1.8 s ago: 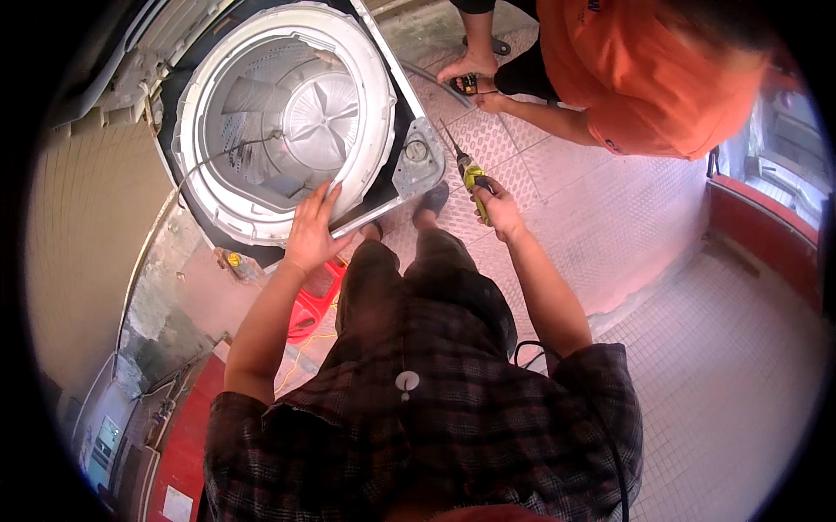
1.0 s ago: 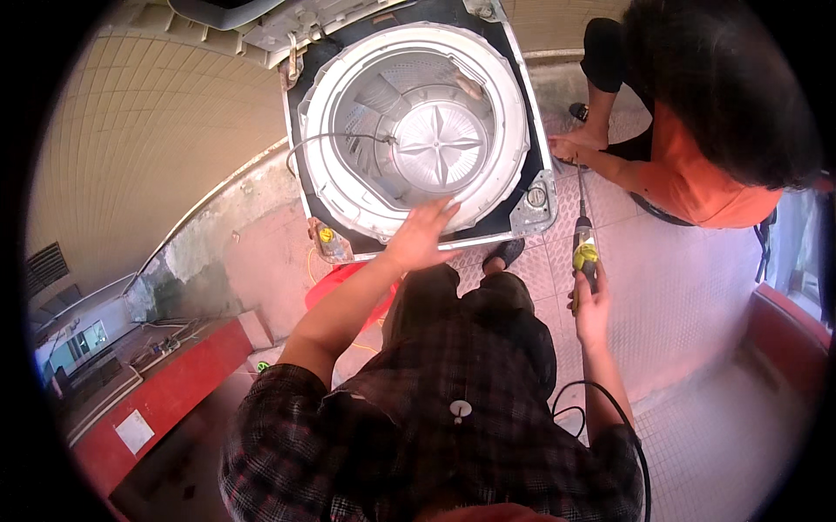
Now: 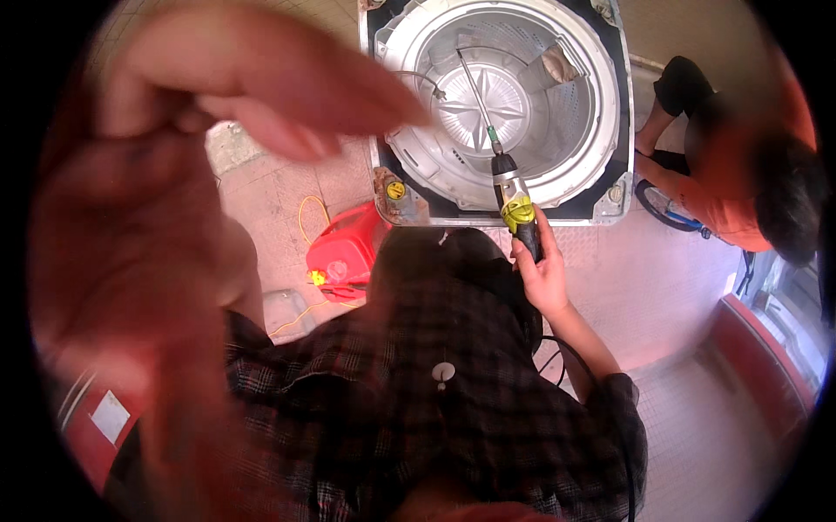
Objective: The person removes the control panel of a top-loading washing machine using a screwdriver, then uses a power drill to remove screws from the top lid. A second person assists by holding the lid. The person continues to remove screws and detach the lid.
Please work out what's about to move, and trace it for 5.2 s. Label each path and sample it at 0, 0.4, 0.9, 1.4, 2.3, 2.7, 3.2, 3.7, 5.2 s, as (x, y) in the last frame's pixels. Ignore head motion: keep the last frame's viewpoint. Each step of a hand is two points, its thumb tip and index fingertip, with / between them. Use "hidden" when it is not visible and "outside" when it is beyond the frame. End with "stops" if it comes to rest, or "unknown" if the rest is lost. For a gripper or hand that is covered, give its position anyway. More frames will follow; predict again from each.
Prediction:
green cordless power drill: (516, 207) (518, 209) (486, 239) (502, 282) (528, 321) (536, 331) (589, 344) (591, 343) hidden
small metal screw: hidden hidden hidden hidden hidden (528, 82) (574, 55) (564, 64) hidden
right hand: (515, 250)/(531, 219) (506, 254)/(519, 225) (480, 280)/(508, 249) (495, 319)/(521, 285) (517, 351)/(543, 324) (527, 365)/(554, 331) (570, 374)/(611, 345) (576, 377)/(611, 341) unknown

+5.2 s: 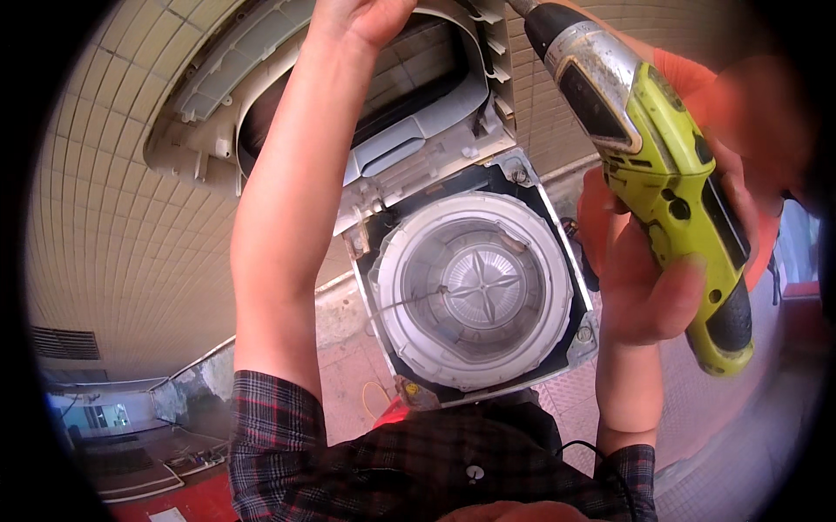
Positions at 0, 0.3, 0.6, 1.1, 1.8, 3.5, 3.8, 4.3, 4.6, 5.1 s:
green cordless power drill: (657, 163) (649, 118) (637, 110) (620, 94) (622, 93) (626, 177) (624, 140) (601, 104) stops
right hand: (713, 297)/(749, 172) (719, 196)/(724, 100) (709, 213)/(715, 90) (678, 182)/(684, 66) (680, 158)/(672, 65) (634, 320)/(720, 211) (640, 232)/(699, 133) (633, 181)/(675, 81) (630, 172)/(670, 77) (641, 177)/(675, 77)

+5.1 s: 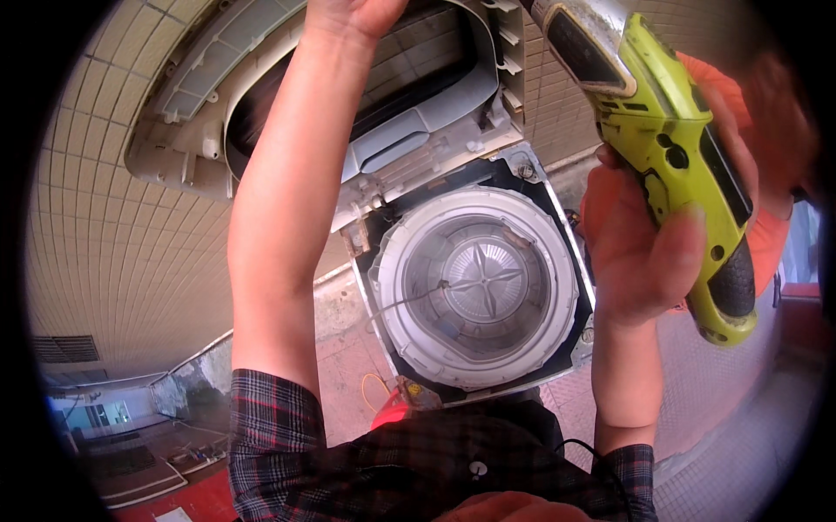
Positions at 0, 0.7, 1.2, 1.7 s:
green cordless power drill: (657, 121) (708, 84) (738, 34) hidden
right hand: (696, 227)/(733, 109) (779, 184)/(744, 89) (799, 157)/(768, 91) unknown

